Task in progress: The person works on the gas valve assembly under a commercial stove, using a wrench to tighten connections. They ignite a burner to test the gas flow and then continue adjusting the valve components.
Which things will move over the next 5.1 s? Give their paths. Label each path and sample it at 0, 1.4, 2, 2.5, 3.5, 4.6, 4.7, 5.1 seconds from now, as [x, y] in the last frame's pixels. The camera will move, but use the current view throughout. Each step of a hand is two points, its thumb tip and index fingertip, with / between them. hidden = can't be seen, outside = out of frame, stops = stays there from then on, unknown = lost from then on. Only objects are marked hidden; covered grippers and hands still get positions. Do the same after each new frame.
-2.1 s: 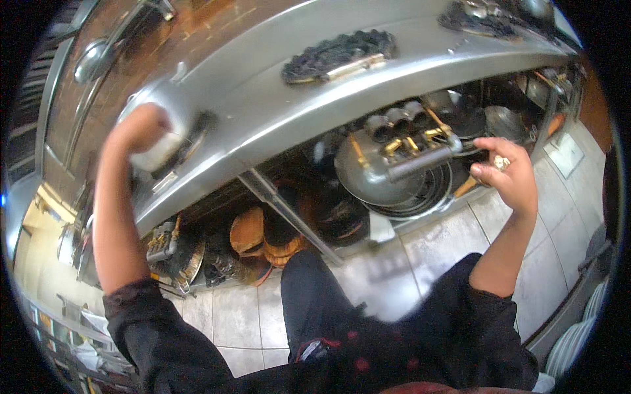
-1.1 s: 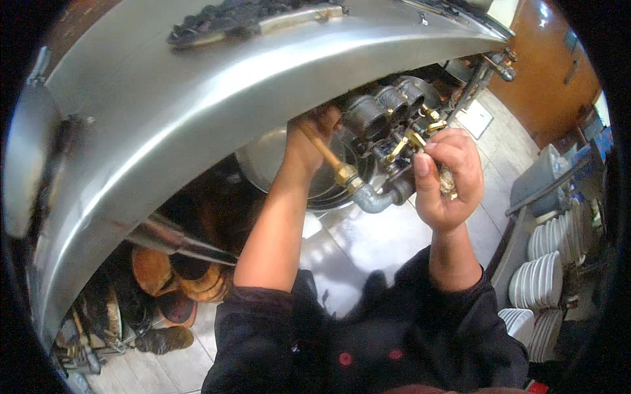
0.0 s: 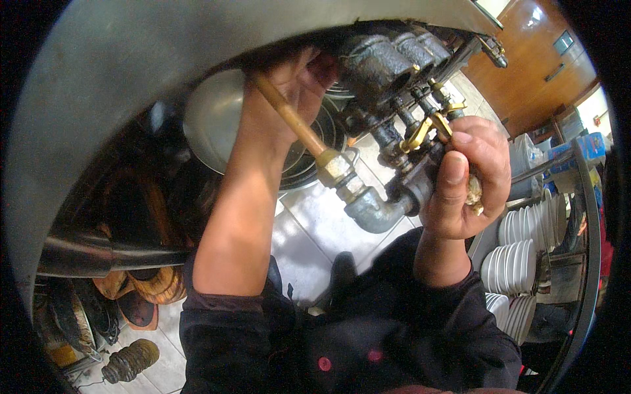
crumpled white paper wad: [474, 193] hidden hidden [490, 202] [481, 197] hidden hidden [483, 198]
small metal wrench: hidden hidden [330, 93] hidden hidden [321, 80] [321, 79] hidden
left hand: [302, 45]/[322, 34] [345, 112]/[349, 92] [318, 84]/[316, 79] [353, 79]/[348, 65] [321, 68]/[327, 50] [333, 73]/[336, 51] stops
right hand: [438, 152]/[456, 138] [384, 150]/[378, 137] [418, 143]/[413, 130] [474, 159]/[467, 147] [463, 161]/[457, 154] unknown

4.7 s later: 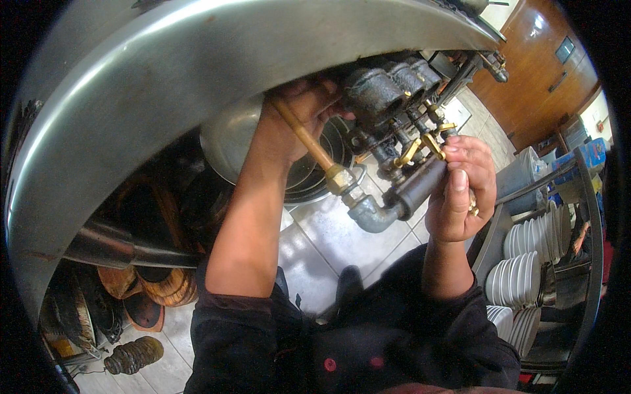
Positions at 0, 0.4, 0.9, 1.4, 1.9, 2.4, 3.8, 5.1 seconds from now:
crumpled white paper wad: hidden [474, 205] [473, 203] [473, 207] [467, 203] [456, 206] [483, 207] [410, 153]
left hand: [341, 96]/[344, 76] [340, 97]/[344, 77] [371, 117]/[377, 89] [349, 114]/[346, 96] [337, 113]/[336, 89] [325, 107]/[313, 81] [293, 121]/[290, 101] [389, 151]/[389, 154]

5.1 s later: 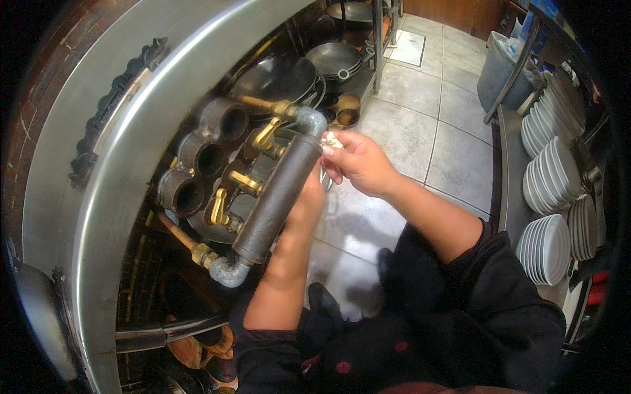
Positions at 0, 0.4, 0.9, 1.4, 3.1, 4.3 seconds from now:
crumpled white paper wad: [332, 141] [351, 126] [334, 177] [317, 188] [323, 187] [321, 195]
left hand: [314, 152]/[319, 153] [292, 154]/[298, 149] [208, 156]/[214, 144] [242, 155]/[244, 132] [196, 156]/[194, 139] [192, 161]/[203, 146]
right hand: [325, 147]/[315, 142] [344, 123]/[335, 133] [341, 183]/[313, 157] [330, 207]/[309, 172] [331, 208]/[313, 170] [326, 217]/[311, 180]

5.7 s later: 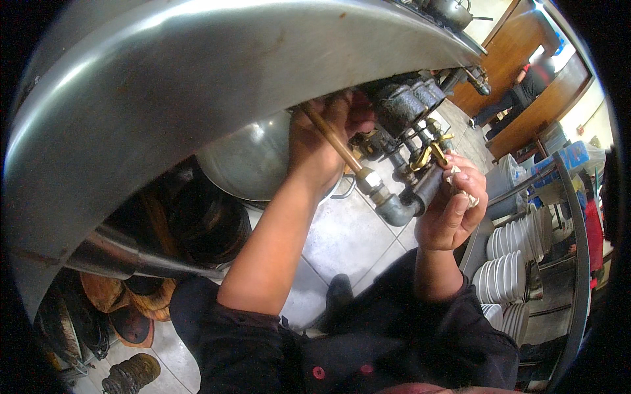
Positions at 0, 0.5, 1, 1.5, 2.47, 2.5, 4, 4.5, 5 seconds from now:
crumpled white paper wad: [462, 187] [462, 186] [462, 186] [463, 186] [463, 186] [463, 186] [461, 186] [460, 187] [489, 175]
left hand: [344, 90]/[353, 89] [344, 90]/[353, 92] [344, 88]/[354, 88] [345, 90]/[352, 86] [344, 90]/[355, 90] [344, 90]/[354, 90] [349, 97]/[347, 84] [340, 92]/[343, 81] [314, 105]/[316, 95]
right hand: [460, 202]/[457, 174] [459, 202]/[459, 175] [460, 201]/[459, 174] [460, 200]/[457, 174] [460, 201]/[457, 175] [460, 200]/[457, 175] [458, 200]/[455, 177] [459, 201]/[455, 176] [487, 180]/[487, 156]

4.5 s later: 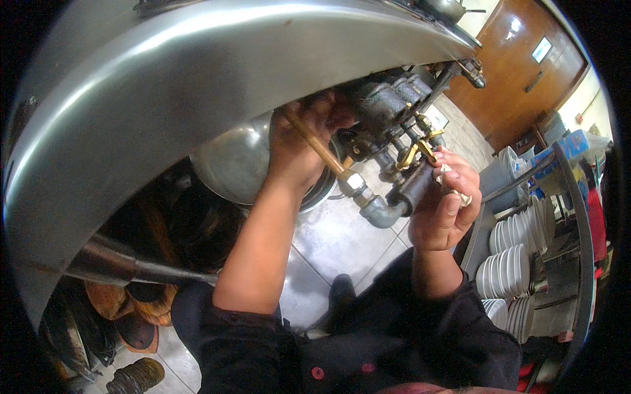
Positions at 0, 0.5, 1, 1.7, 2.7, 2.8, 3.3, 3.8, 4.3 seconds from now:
crumpled white paper wad: [453, 186] [483, 172] [478, 175] [470, 179] [448, 195] stops
left hand: [325, 96]/[328, 84] [303, 110]/[304, 99] [340, 161]/[344, 151] [307, 112]/[310, 118] [335, 104]/[341, 89] [333, 93]/[341, 83] [344, 108]/[352, 97] [332, 95]/[347, 86] [343, 119]/[355, 98]
right hand: [451, 201]/[447, 176] [481, 177]/[481, 152] [377, 176]/[370, 182] [454, 179]/[449, 180] [453, 200]/[442, 184] [452, 200]/[442, 184] [450, 201]/[439, 186] stops

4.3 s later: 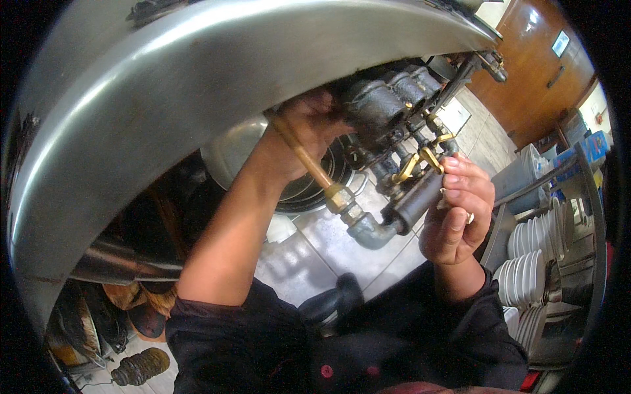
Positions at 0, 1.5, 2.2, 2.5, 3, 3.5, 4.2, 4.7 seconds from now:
crumpled white paper wad: [456, 208] [442, 219] [442, 217] [443, 219] [443, 218] [448, 219] [422, 156] [402, 183]
left hand: [343, 118]/[356, 95] [330, 112]/[319, 89] [327, 115]/[323, 93] [331, 115]/[321, 91] [333, 115]/[325, 96] [335, 121]/[331, 95] [386, 167]/[384, 158] [385, 172]/[385, 167]
right hand: [455, 214]/[448, 194] [427, 212]/[432, 197] [422, 211]/[433, 199] [421, 209]/[433, 197] [421, 211]/[433, 196] [426, 214]/[439, 195] [416, 156]/[406, 153] [395, 175]/[391, 188]

